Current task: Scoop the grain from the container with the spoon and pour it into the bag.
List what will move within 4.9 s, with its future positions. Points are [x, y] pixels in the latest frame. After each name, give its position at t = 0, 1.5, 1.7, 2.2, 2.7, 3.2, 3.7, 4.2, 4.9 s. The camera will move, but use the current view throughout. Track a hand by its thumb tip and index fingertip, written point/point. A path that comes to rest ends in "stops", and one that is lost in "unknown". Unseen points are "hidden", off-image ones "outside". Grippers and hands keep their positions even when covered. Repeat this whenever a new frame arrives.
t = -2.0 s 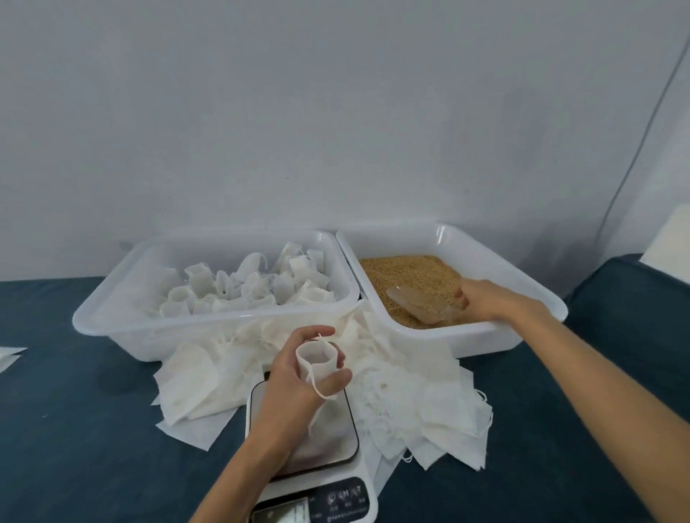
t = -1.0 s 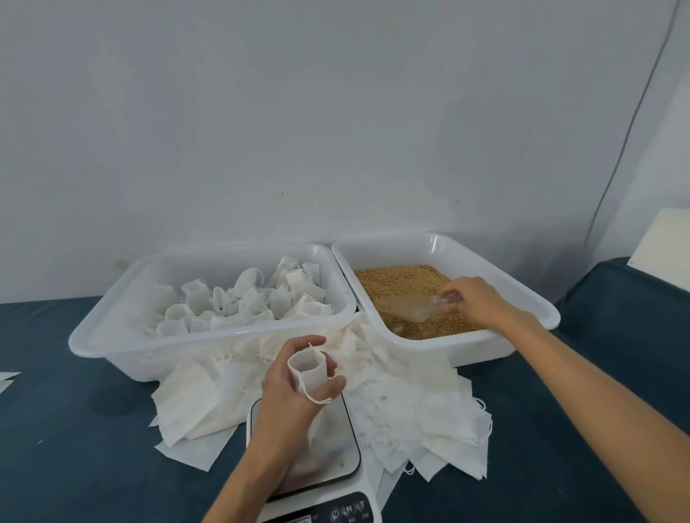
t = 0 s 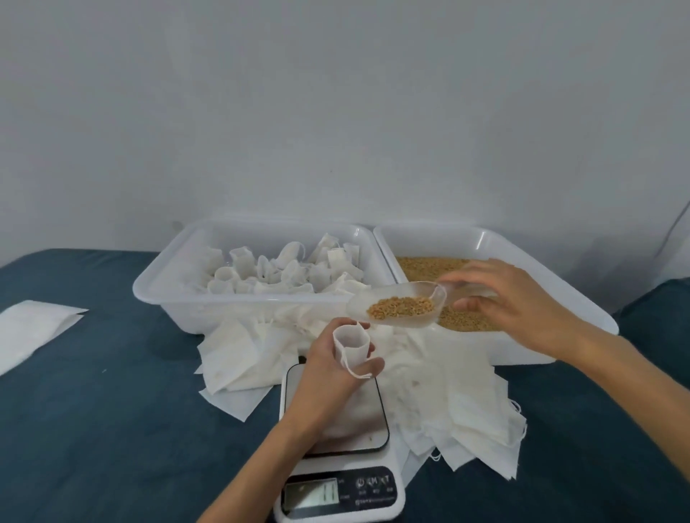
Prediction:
left hand: [381, 361]/[367, 336] [383, 360]/[372, 329] stops
right hand: [453, 302]/[434, 283] [468, 290]/[444, 262] stops

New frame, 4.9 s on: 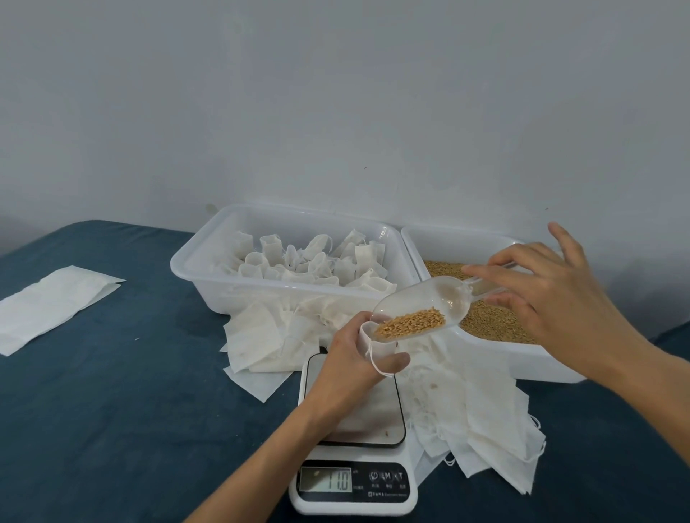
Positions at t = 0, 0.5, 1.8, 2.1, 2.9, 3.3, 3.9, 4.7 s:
clear plastic scoop: [426, 306] [426, 307] [427, 305] [424, 304] [423, 296] [457, 266] [484, 317] [482, 305]
white drawstring bag: [375, 344] [375, 344] [375, 343] [374, 343] [374, 343] [375, 343] [368, 349] [349, 271]
left hand: [407, 356]/[394, 323] [408, 355]/[394, 322] [407, 360]/[393, 325] [409, 358]/[394, 323] [407, 355]/[392, 320] [406, 355]/[392, 319] [388, 337]/[393, 339] [341, 250]/[345, 259]
right hand: [499, 296]/[476, 266] [499, 296]/[475, 266] [500, 294]/[477, 264] [499, 293]/[472, 264] [517, 259]/[471, 250] [519, 266]/[509, 251] [522, 324]/[528, 320] [495, 295]/[487, 297]

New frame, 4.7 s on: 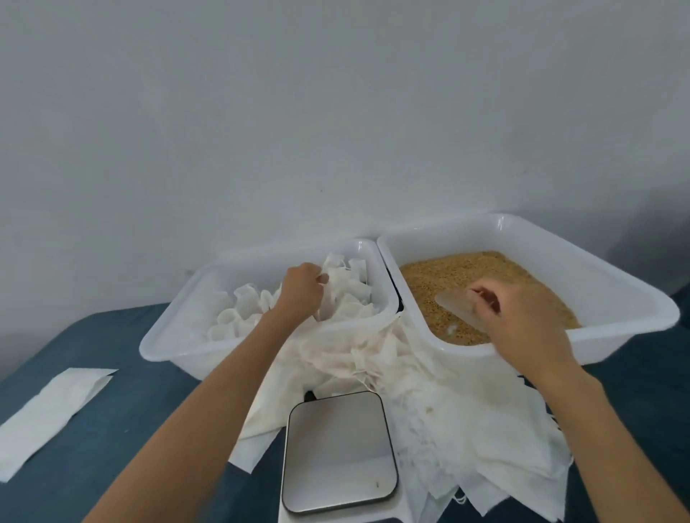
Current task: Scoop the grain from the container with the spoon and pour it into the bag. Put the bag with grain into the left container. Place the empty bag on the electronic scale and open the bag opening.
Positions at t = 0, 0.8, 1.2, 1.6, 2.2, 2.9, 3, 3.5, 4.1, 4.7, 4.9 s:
clear plastic scoop: [459, 306] [461, 306] [464, 307] [464, 305] [464, 305] [462, 328] stops
white drawstring bag: hidden hidden [498, 428] [507, 429] [495, 407] [366, 344] [359, 335] [380, 356] [375, 334] stops
left hand: [310, 284]/[311, 294] [397, 398]/[399, 403] [460, 433]/[450, 409] [499, 466]/[497, 446] [462, 397]/[472, 398] [368, 342]/[347, 362] [368, 351]/[352, 361] [378, 346]/[374, 358] [361, 332]/[339, 306] [338, 325]/[343, 340] [330, 323]/[339, 330]
right hand: [472, 290]/[466, 294] [472, 289]/[467, 293] [470, 288]/[465, 294] [474, 289]/[467, 295] [475, 288]/[468, 295] [356, 387]/[362, 319] [367, 351]/[368, 316] [388, 339]/[383, 343] [395, 321]/[395, 319] [389, 327]/[393, 338] [392, 323]/[404, 347]

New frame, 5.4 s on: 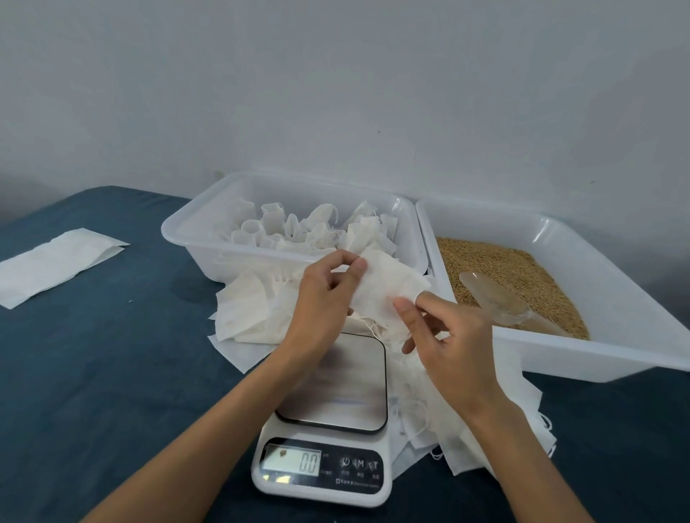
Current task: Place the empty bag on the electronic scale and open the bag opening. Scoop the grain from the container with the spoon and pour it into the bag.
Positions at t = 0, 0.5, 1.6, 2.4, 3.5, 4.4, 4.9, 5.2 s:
clear plastic scoop: [500, 301] [500, 301] [500, 301] [500, 301] [505, 265] [487, 277] [491, 261] [482, 242]
white drawstring bag: [386, 285] [391, 290] [399, 327] [394, 308] [385, 306] [383, 307] [381, 305] [374, 299]
left hand: [359, 260]/[367, 273] [404, 292]/[393, 249] [413, 342]/[420, 298] [423, 330]/[414, 289] [410, 328]/[407, 292] [409, 330]/[407, 293] [409, 325]/[406, 288] [409, 318]/[399, 280]
right hand: [400, 298]/[416, 331] [432, 281]/[427, 296] [431, 304]/[420, 346] [520, 277]/[526, 266] [541, 288]/[541, 277] [510, 283]/[515, 284] [519, 276]/[521, 277] [513, 265]/[513, 260]

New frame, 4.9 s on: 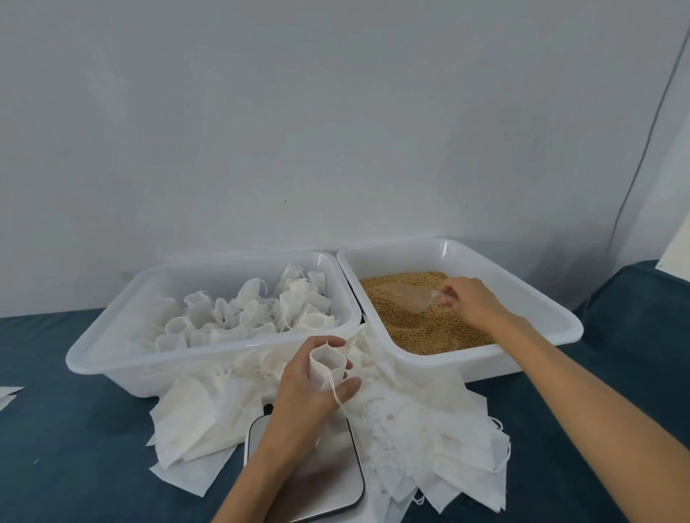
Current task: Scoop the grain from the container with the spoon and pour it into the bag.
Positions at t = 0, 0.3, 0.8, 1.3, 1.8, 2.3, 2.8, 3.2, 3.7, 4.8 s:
clear plastic scoop: [410, 298] [397, 286] [353, 297] [340, 308] [357, 335] [348, 344] [346, 344] [344, 345] [343, 343] [337, 349]
white drawstring bag: [328, 370] [320, 367] [288, 371] [294, 378] [312, 387] [311, 390] [309, 390] [309, 390] [307, 390] [306, 399]
left hand: [358, 380]/[347, 346] [356, 375]/[338, 340] [322, 379]/[307, 345] [329, 384]/[314, 359] [343, 398]/[328, 362] [349, 397]/[329, 361] [346, 396]/[327, 360] stops
right hand: [438, 298]/[440, 298] [430, 291]/[429, 287] [395, 296]/[384, 283] [392, 285]/[370, 270] [398, 299]/[377, 286] [391, 302]/[371, 287] [387, 301]/[369, 287] [383, 300]/[364, 287] [385, 298]/[366, 282] [381, 304]/[362, 288]

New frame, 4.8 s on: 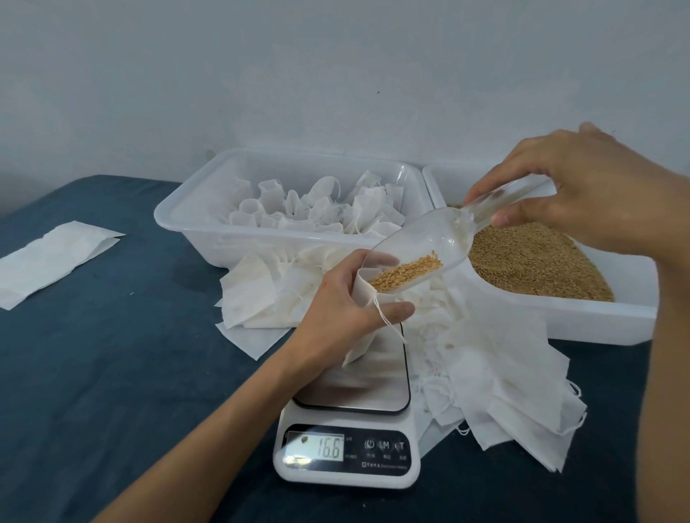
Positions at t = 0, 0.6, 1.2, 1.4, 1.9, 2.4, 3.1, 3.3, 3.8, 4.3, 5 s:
clear plastic scoop: [425, 248] [425, 248] [425, 246] [425, 246] [426, 245] [425, 245] [414, 232] [408, 231] [422, 243] [492, 234] [494, 255]
left hand: [407, 311]/[395, 266] [408, 312]/[395, 265] [408, 312]/[394, 265] [408, 313]/[393, 264] [409, 312]/[393, 265] [409, 312]/[394, 265] [407, 305]/[387, 260] [401, 297]/[380, 254] [396, 292]/[375, 252] [395, 290]/[376, 246] [389, 297]/[378, 257]
right hand: [482, 216]/[462, 192] [481, 217]/[462, 191] [481, 214]/[462, 188] [483, 214]/[463, 189] [483, 215]/[462, 190] [481, 219]/[459, 191] [472, 208]/[447, 179] [466, 206]/[441, 177] [489, 244]/[480, 231] [529, 258]/[535, 263] [411, 264]/[408, 271]

